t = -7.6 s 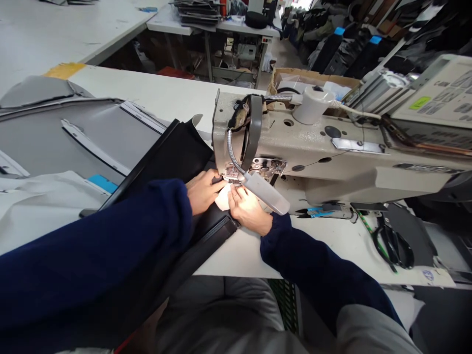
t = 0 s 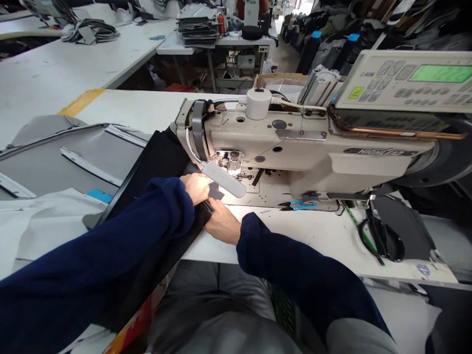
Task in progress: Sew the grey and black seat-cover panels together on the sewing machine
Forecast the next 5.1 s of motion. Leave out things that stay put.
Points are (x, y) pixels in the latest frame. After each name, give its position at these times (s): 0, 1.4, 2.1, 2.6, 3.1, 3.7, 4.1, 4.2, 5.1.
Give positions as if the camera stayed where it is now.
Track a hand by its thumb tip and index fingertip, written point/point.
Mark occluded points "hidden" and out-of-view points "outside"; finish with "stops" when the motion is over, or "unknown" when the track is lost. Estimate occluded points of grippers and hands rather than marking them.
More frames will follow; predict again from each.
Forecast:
black and grey seat-cover panels: (151, 182) (111, 236) (143, 189) (151, 174) (158, 183) (154, 183) (156, 181) (155, 181) (157, 176)
right hand: (206, 220)/(207, 222) (160, 223)/(160, 220) (190, 244)/(185, 231) (199, 211)/(197, 199) (209, 210)/(204, 202) (209, 210)/(204, 201) stops

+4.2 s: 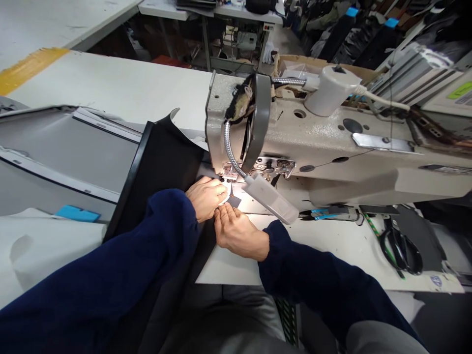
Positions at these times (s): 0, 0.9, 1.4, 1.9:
black and grey seat-cover panels: (153, 187) (156, 180) (157, 177) (157, 172)
right hand: (223, 223)/(215, 210) (220, 223)/(214, 207) (206, 242)/(200, 225) (184, 256)/(187, 233)

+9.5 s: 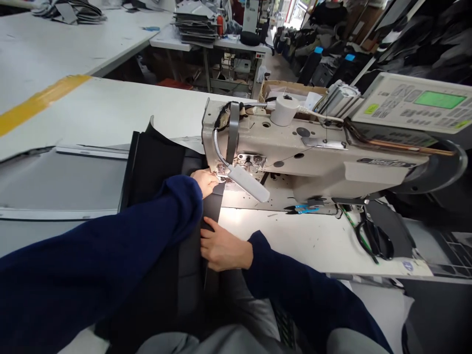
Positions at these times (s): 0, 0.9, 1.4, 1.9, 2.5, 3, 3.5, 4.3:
black and grey seat-cover panels: (166, 226) (165, 226) (169, 229) (169, 230) (170, 228) (168, 232) (122, 283) (89, 334)
left hand: (216, 182)/(219, 183) (213, 188)/(216, 191) (215, 188)/(218, 192) (215, 181)/(219, 182) (215, 183)/(219, 185) (217, 209)/(214, 199) (144, 322)/(102, 329) unknown
right hand: (202, 259)/(204, 253) (203, 254)/(204, 246) (203, 253)/(204, 248) (219, 231)/(207, 229) (216, 209)/(215, 199) (221, 212)/(216, 207) (196, 251)/(196, 231) (163, 263)/(171, 252)

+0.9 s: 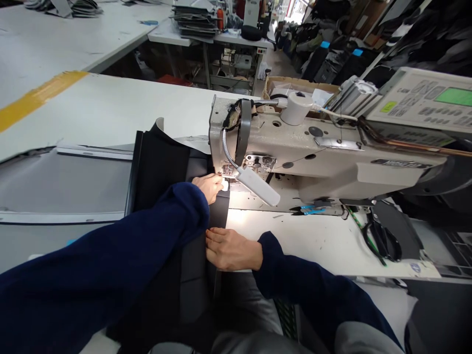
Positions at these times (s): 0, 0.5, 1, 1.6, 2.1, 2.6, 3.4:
black and grey seat-cover panels: (170, 228) (173, 232) (174, 233) (174, 231) (172, 235) (128, 294) outside
left hand: (217, 189)/(220, 191) (220, 189)/(222, 193) (219, 181)/(223, 182) (219, 184)/(223, 185) (222, 211)/(218, 200) (158, 353)/outside unknown
right hand: (209, 257)/(209, 249) (209, 256)/(209, 250) (225, 233)/(213, 231) (222, 211)/(220, 200) (227, 214)/(221, 209) (202, 254)/(202, 233) (170, 269)/(177, 257)

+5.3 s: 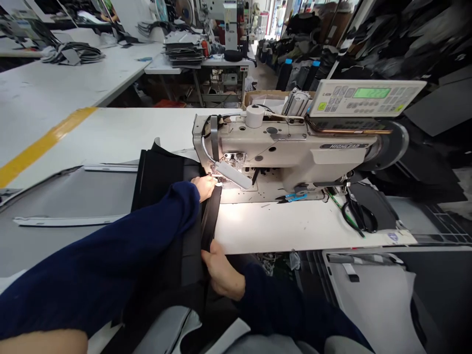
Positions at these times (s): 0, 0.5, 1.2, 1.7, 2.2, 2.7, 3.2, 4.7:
black and grey seat-cover panels: (170, 236) (168, 235) (167, 232) (169, 234) (169, 234) (168, 234) (170, 237) (185, 240)
left hand: (214, 185)/(215, 186) (211, 180)/(215, 180) (210, 186)/(213, 189) (213, 193)/(213, 187) (211, 180)/(214, 181) (210, 182)/(214, 186) (214, 195)/(212, 190) (217, 193)/(213, 191)
right hand: (195, 251)/(192, 236) (194, 250)/(192, 233) (196, 245)/(193, 233) (198, 247)/(194, 234) (196, 246)/(193, 233) (196, 244)/(193, 232) (208, 297)/(204, 300) unknown

